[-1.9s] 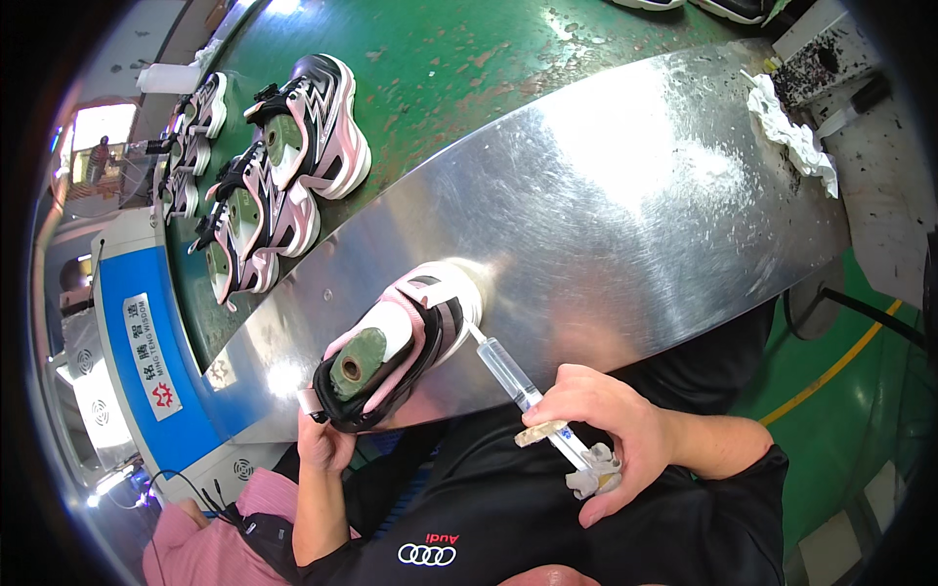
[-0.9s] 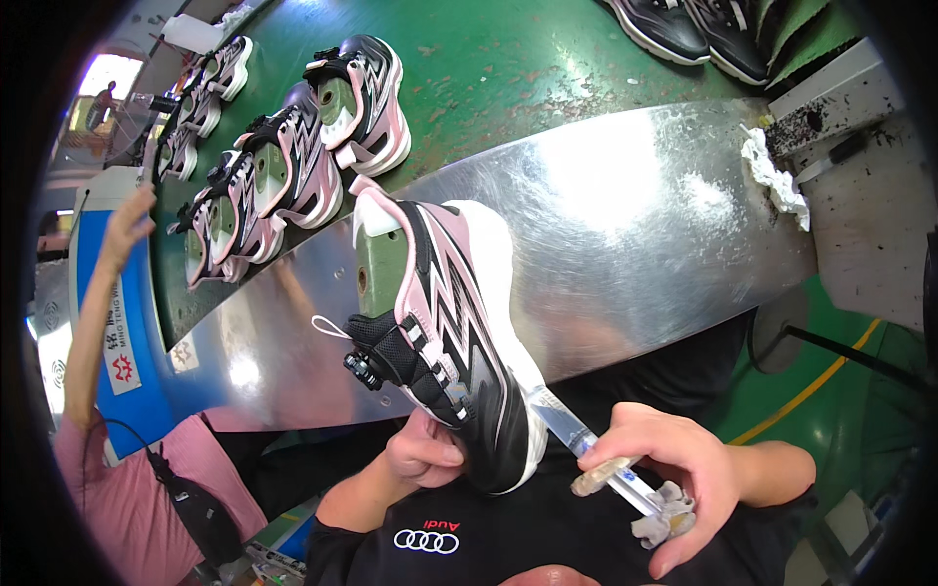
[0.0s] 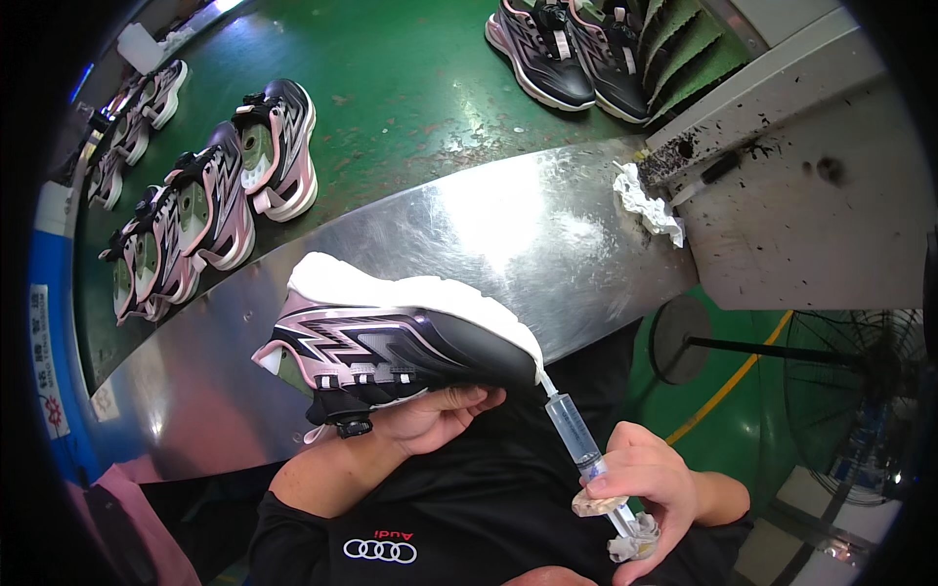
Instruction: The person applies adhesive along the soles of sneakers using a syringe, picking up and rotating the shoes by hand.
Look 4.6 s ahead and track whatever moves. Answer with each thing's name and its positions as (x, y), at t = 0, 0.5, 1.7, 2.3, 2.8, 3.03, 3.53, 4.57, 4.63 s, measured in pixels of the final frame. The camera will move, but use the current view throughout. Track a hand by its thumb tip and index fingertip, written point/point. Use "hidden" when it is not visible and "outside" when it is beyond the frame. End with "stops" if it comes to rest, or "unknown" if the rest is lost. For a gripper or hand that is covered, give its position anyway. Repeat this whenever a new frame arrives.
clear adhesive syringe: (592, 466) (561, 454) (534, 448) (581, 303) (568, 282) (570, 296) (528, 247) (590, 314) (586, 306)
black and pink sneaker: (399, 344) (398, 330) (387, 317) (320, 380) (503, 54) stops
black and pink sneaker: (277, 149) (277, 149) (277, 149) (277, 149) (277, 149) (277, 149) (265, 130) (388, 255) (376, 259)
left hand: (478, 397)/(482, 322) (480, 376)/(489, 326) (473, 365)/(500, 330) (360, 480)/(380, 407) (460, 144)/(469, 141) (414, 209)/(409, 201) (251, 144)/(227, 120) (348, 178)/(340, 181) (345, 172)/(339, 157)
right hand: outside/(585, 500) (542, 546)/(542, 480) (510, 511)/(513, 467) (533, 387)/(574, 306) (522, 347)/(562, 276) (527, 351)/(569, 274) (478, 325)/(517, 241) (563, 376)/(576, 287) (583, 386)/(584, 288)

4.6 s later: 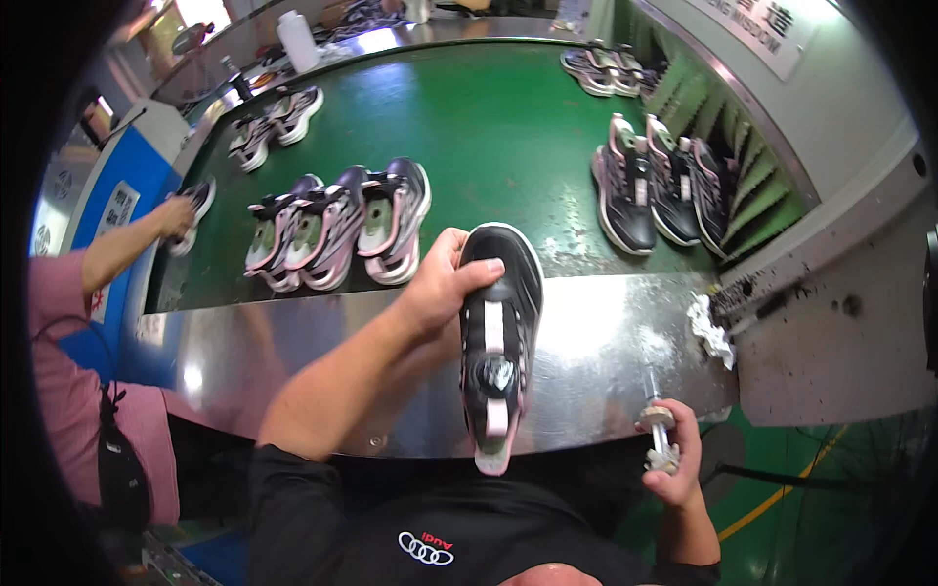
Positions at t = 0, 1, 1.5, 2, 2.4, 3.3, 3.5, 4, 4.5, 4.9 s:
clear adhesive syringe: (657, 415) (605, 414) (613, 416) (589, 422) (577, 452) (572, 478) (569, 472) (554, 461) (533, 464) (532, 473)
black and pink sneaker: (498, 340) (482, 411) (472, 390) (469, 357) (461, 356) (450, 368) (437, 373) (403, 390) (407, 404) (419, 414)
left hand: (493, 261)/(483, 245) (475, 415)/(483, 331) (458, 392)/(466, 307) (422, 316)/(458, 273) (400, 301)/(437, 268) (383, 281)/(414, 269) (362, 292)/(392, 277) (312, 345)/(331, 335) (316, 423)/(322, 394) (342, 464)/(346, 420)
right hand: (641, 479)/(658, 401) (768, 474)/(623, 411) (746, 494)/(624, 411) (680, 509)/(594, 417) (656, 540)/(580, 453) (633, 555)/(577, 480) (625, 551)/(572, 474) (581, 541)/(551, 456) (551, 548)/(533, 460) (545, 558)/(530, 469)

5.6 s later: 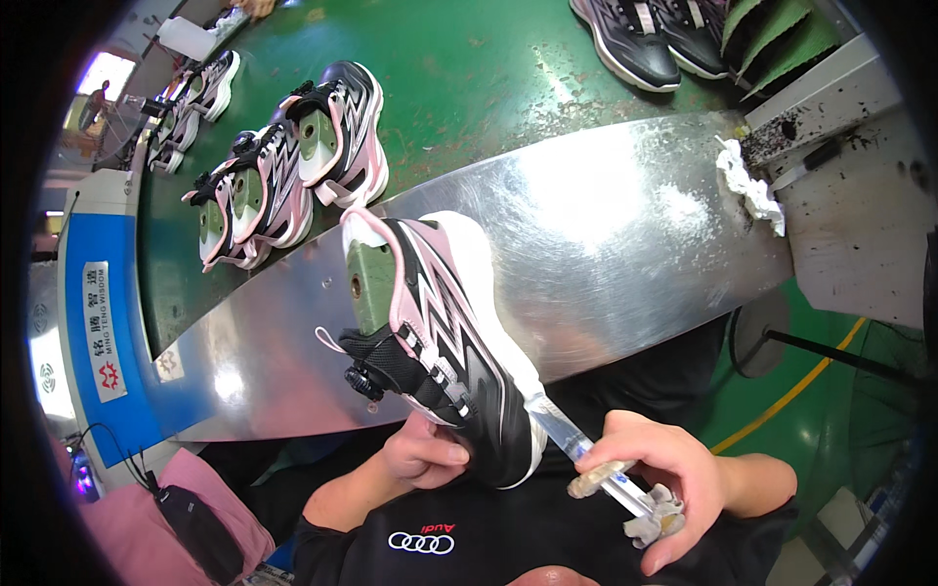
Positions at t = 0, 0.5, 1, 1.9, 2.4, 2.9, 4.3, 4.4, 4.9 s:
clear adhesive syringe: (591, 459) (667, 487) (635, 473) (615, 458) (661, 336) (682, 293) (594, 354) (595, 354) (593, 370)
black and pink sneaker: (440, 349) (474, 321) (483, 308) (479, 287) (390, 340) (381, 295) (397, 326) stops
left hand: (454, 459)/(484, 383) (550, 401)/(569, 336) (561, 367)/(573, 303) (553, 362)/(587, 323) (324, 443)/(335, 380) (274, 229)/(319, 197) (283, 246)/(317, 220) stops
right hand: (635, 581)/(580, 460) outside/(660, 512) (596, 560)/(615, 496) (574, 521)/(591, 485) (612, 422)/(659, 338) (647, 396)/(678, 283) (740, 416)/(596, 344) (739, 419)/(596, 344) (718, 463)/(599, 364)

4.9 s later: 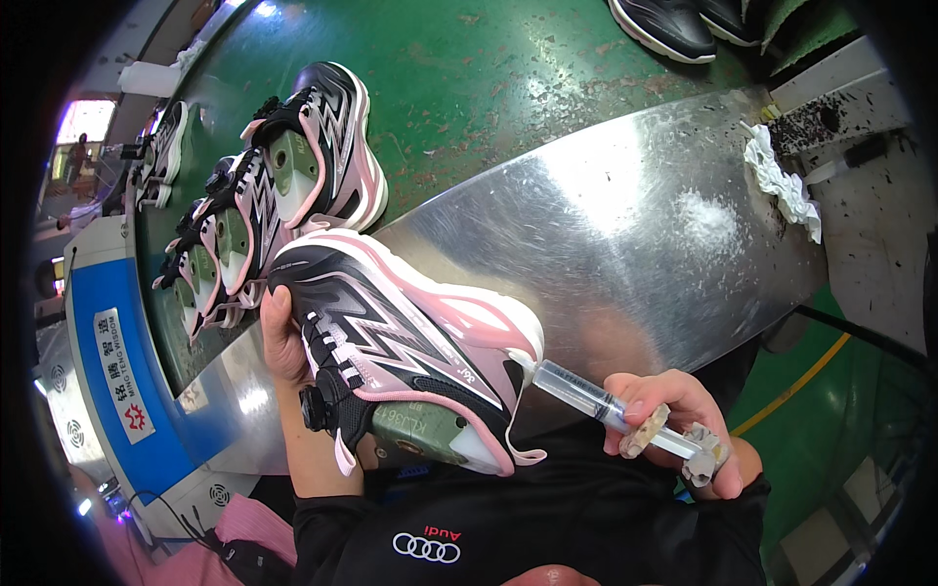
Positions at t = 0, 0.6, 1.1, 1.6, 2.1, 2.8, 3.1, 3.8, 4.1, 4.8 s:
clear adhesive syringe: (617, 415) (794, 347) (707, 266) (706, 264) (698, 262) (692, 264) (727, 287) (681, 347) (757, 371) (601, 461)
black and pink sneaker: (406, 349) (409, 322) (471, 363) (635, 6) stops
black and pink sneaker: (322, 148) (322, 148) (322, 148) (322, 148) (345, 138) (418, 265) (396, 230) (381, 321) (435, 371) (386, 463)
left hand: (274, 288)/(310, 249) (310, 263)/(324, 225) (401, 420)/(432, 368) (548, 140)/(560, 147) (336, 160)/(286, 137) (399, 347)/(336, 293) (304, 197)/(315, 172) (278, 272)/(327, 204) (382, 329)/(367, 212) (440, 406)/(391, 295)
right hand: (739, 506)/(624, 411) (822, 469)/(803, 339) (675, 343)/(707, 252) (652, 338)/(695, 256) (643, 346)/(690, 256) (639, 345)/(684, 252) (678, 356)/(724, 257) (654, 420)/(684, 313) (833, 500)/(771, 346) (829, 562)/(646, 485)

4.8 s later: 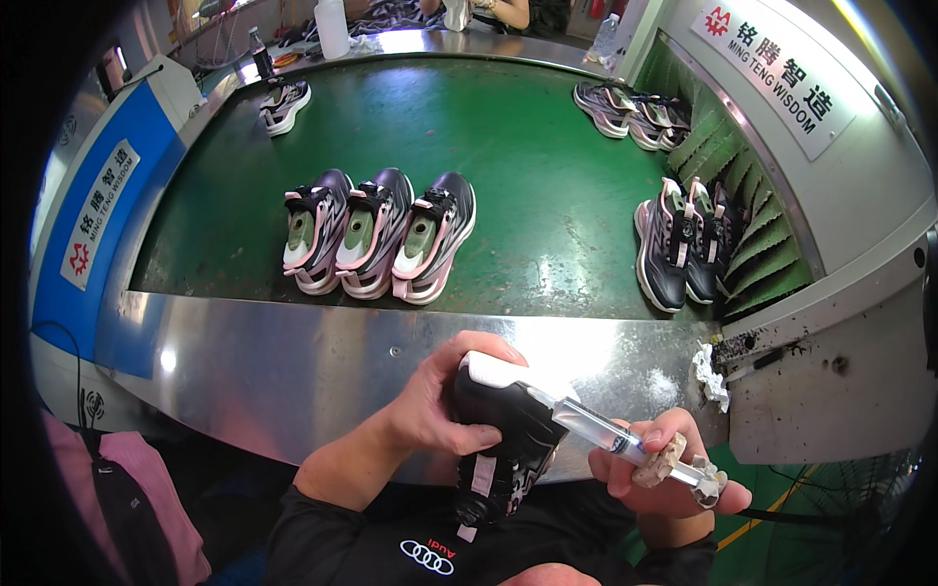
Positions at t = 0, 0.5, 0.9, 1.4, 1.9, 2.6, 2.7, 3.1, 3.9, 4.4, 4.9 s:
clear adhesive syringe: (627, 445) (631, 446) (623, 445) (598, 447) (584, 478) (576, 502) (574, 502) (572, 498) (537, 486) (531, 496) (543, 509)
black and pink sneaker: (506, 439) (502, 432) (499, 412) (508, 384) (496, 380) (487, 384) (486, 383) (488, 392) (407, 409) (418, 431) (441, 436)
left hand: (493, 440)/(509, 357) (488, 432)/(497, 345) (468, 402)/(477, 320) (463, 350)/(498, 306) (427, 323)/(457, 287) (402, 300)/(441, 286) (403, 296)/(438, 284) (390, 304)/(420, 288) (292, 395)/(309, 378) (326, 473)/(332, 428) (406, 536)/(425, 473)
right hand: (751, 499)/(654, 442) (744, 506)/(649, 443) (718, 516)/(632, 443) (673, 526)/(605, 446) (652, 553)/(587, 480) (635, 573)/(580, 505) (631, 572)/(578, 505) (621, 566)/(572, 499) (550, 566)/(540, 487) (542, 576)/(532, 498) outside/(543, 508)

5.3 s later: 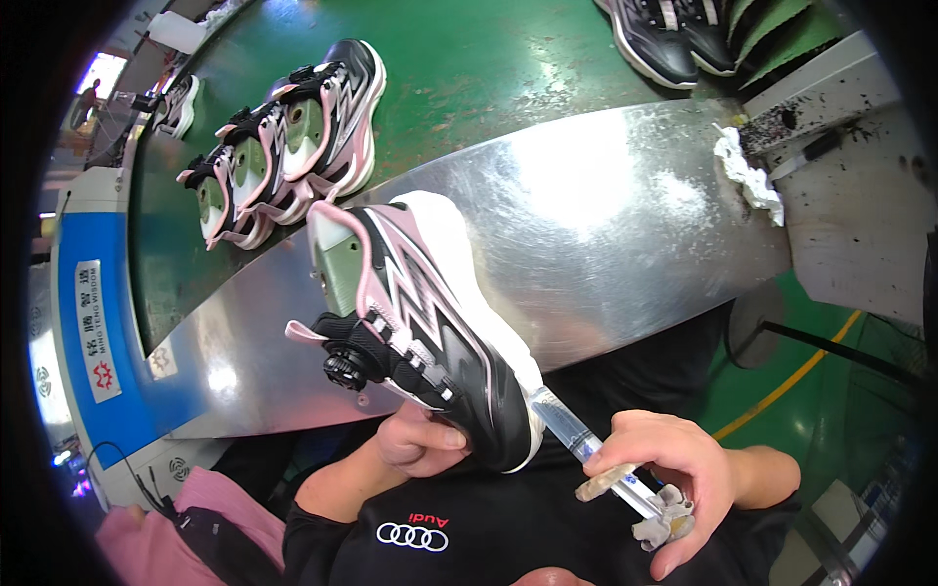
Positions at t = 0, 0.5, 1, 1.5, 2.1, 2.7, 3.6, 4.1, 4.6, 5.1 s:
clear adhesive syringe: (598, 459) (669, 482) (651, 471) (616, 452) (602, 444) (599, 443) (649, 249) (655, 243) (664, 244) (664, 244)
black and pink sneaker: (425, 330) (460, 314) (467, 309) (452, 291) (445, 279) (443, 278) (547, 335) (631, 9) stops
black and pink sneaker: (333, 120) (333, 120) (333, 120) (333, 120) (333, 120) (333, 120) (333, 120) (333, 120) (333, 120) (400, 102)
left hand: (452, 444)/(490, 373) (534, 395)/(557, 317) (554, 365)/(564, 287) (544, 350)/(567, 312) (536, 350)/(571, 310) (538, 348)/(572, 306) (390, 386)/(440, 366) (498, 79)/(516, 92) (386, 203)/(332, 154) (390, 128)/(352, 81)
right hand: (645, 584)/(588, 463) outside/(663, 505) outside/(637, 504) (580, 522)/(589, 478) (564, 502)/(577, 469) (564, 497)/(575, 467) (591, 338)/(641, 259) (595, 325)/(648, 238) (621, 319)/(663, 244) (618, 312)/(659, 239)

